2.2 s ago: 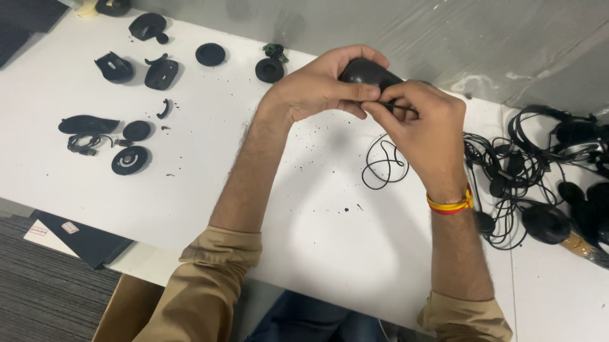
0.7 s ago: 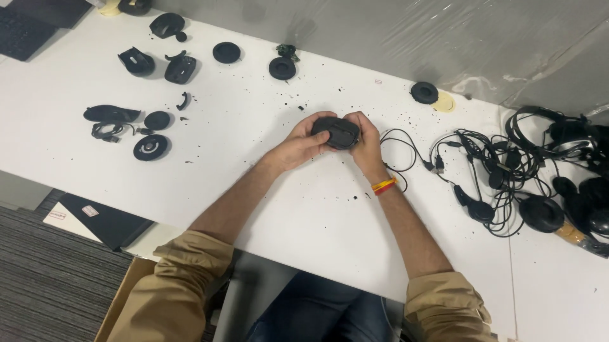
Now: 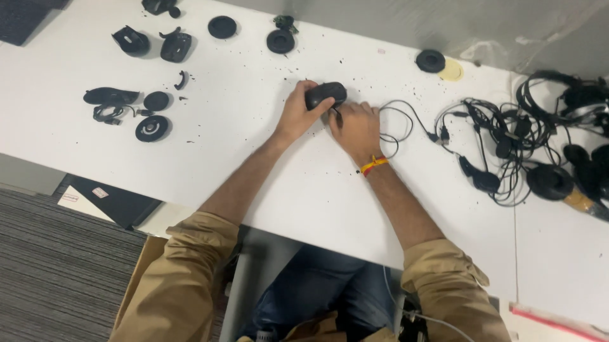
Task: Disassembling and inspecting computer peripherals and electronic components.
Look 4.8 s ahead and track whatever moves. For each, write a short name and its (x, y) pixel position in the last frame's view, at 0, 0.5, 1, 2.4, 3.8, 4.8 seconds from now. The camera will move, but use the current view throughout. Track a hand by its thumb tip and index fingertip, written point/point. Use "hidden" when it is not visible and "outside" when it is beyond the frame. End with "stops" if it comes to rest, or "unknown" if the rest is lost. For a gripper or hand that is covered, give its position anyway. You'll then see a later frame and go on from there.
black wired mouse: (325, 95) (323, 95) (323, 95) (334, 75) (326, 85) (339, 88)
left hand: (331, 104)/(317, 88) (369, 170)/(396, 130) (418, 263)/(446, 258) (333, 80)/(332, 70) (328, 100)/(331, 79) (329, 80)/(339, 78)
right hand: (331, 115)/(340, 121) (367, 88)/(372, 81) (364, 76)/(367, 69) (349, 96)/(360, 79) (336, 101)/(343, 97) (350, 102)/(353, 85)

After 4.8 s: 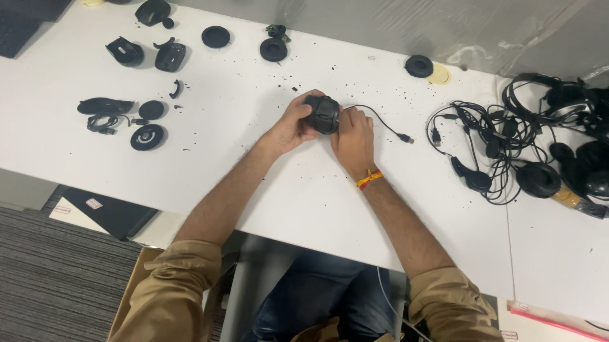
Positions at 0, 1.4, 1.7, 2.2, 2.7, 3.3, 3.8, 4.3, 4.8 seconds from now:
black wired mouse: (323, 114) (289, 88) (302, 116) (319, 133) (320, 118) (299, 90) (285, 94) (292, 106) (297, 101)
left hand: (312, 107)/(323, 103) (292, 97)/(282, 76) (302, 126)/(303, 104) (314, 139)/(325, 125) (315, 119)/(322, 108) (298, 89)/(293, 83) (293, 103)/(278, 84) (293, 120)/(291, 99) (301, 115)/(295, 94)
right hand: (336, 126)/(338, 109) (330, 122)/(334, 121) (342, 117)/(347, 114) (356, 111)/(357, 110) (337, 132)/(340, 124) (322, 136)/(319, 129) (326, 131)/(325, 127) (363, 110)/(373, 115) (340, 146)/(354, 105)

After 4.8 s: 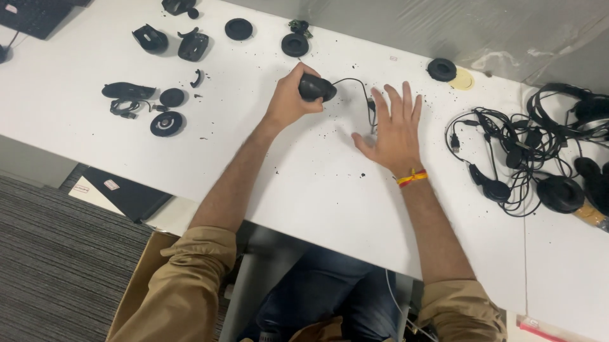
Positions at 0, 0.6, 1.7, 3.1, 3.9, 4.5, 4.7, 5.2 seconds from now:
black wired mouse: (317, 88) (335, 95) (325, 89) (340, 121) (344, 117) (350, 114) (345, 106) (326, 86)
left hand: (320, 103)/(315, 81) (332, 95)/(334, 86) (333, 96)/(322, 77) (337, 129)/(344, 113) (340, 116)/(346, 105) (347, 113)/(351, 105) (342, 104)/(345, 97) (326, 85)/(319, 78)
right hand: (357, 138)/(375, 96) (330, 138)/(332, 133) (331, 133)/(332, 123) (366, 109)/(368, 104) (355, 131)/(354, 125) (357, 132)/(357, 131) (355, 131)/(356, 125) (349, 134)/(348, 127)

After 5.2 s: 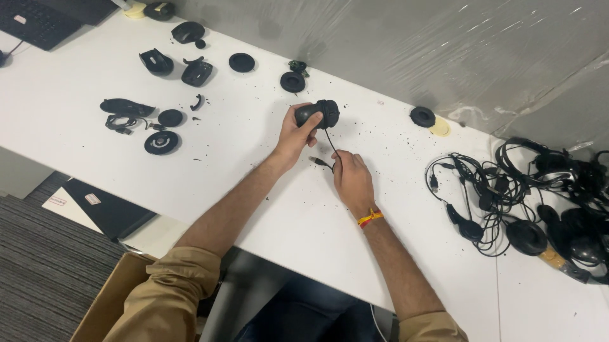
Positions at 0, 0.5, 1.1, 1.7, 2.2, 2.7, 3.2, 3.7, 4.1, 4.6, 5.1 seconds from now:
black wired mouse: (318, 115) (324, 124) (325, 157) (338, 142) (319, 114) (314, 122) (331, 147) (341, 149) (338, 134) (340, 133) (339, 145)
left hand: (319, 115)/(312, 107) (328, 133)/(325, 113) (323, 161)/(332, 149) (331, 135)/(342, 132) (321, 113)/(314, 106) (321, 132)/(318, 112) (330, 157)/(336, 140) (336, 145)/(343, 139) (332, 128)/(338, 128) (334, 130)/(338, 124) (334, 131)/(349, 125)
right hand: (337, 161)/(336, 154) (341, 161)/(340, 157) (351, 151)/(352, 154) (346, 161)/(349, 156) (324, 171)/(323, 159) (340, 160)/(334, 153) (359, 143)/(355, 141) (356, 148)/(349, 139) (339, 154)/(337, 152) (346, 152)/(349, 141) (357, 146)/(368, 137)

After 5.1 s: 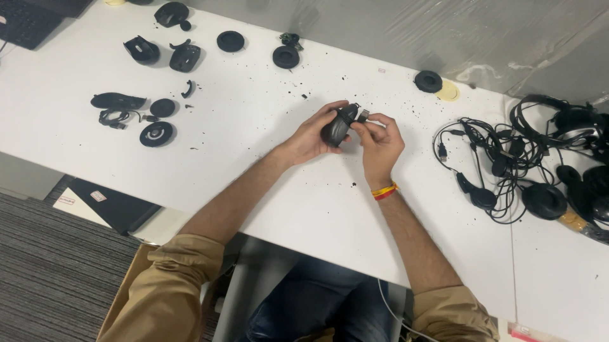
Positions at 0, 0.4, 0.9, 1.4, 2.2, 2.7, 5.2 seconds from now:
black wired mouse: (340, 125) (330, 119) (330, 123) (329, 122) (336, 121) (374, 110) hidden
left hand: (333, 111)/(349, 103) (329, 112)/(338, 116) (327, 109)/(335, 122) (328, 109)/(334, 121) (338, 135)/(332, 92) (346, 142)/(338, 95) unknown
right hand: (359, 124)/(371, 114) (352, 124)/(351, 111) (354, 122)/(351, 115) (347, 122)/(346, 116) (354, 120)/(357, 108) (372, 122)/(395, 96) outside

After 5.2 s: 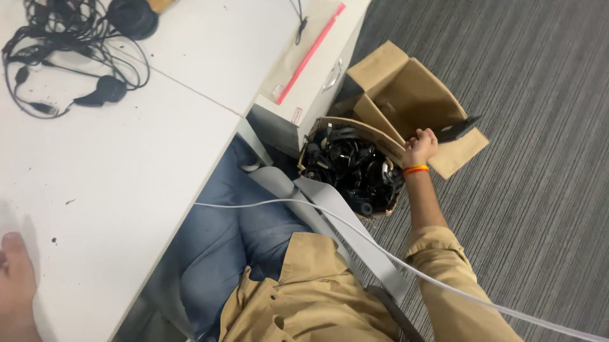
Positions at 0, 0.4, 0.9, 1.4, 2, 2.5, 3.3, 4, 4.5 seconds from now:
thin black headset with microphone: (71, 62) (71, 62) (71, 62) (95, 76) outside (21, 231) outside outside outside
right hand: (423, 130)/(429, 127) (384, 81)/(388, 80) outside (124, 64)/(133, 42) (36, 270)/outside (60, 148)/outside (179, 68)/(177, 49) (12, 232)/(10, 225) (17, 217)/(9, 217)

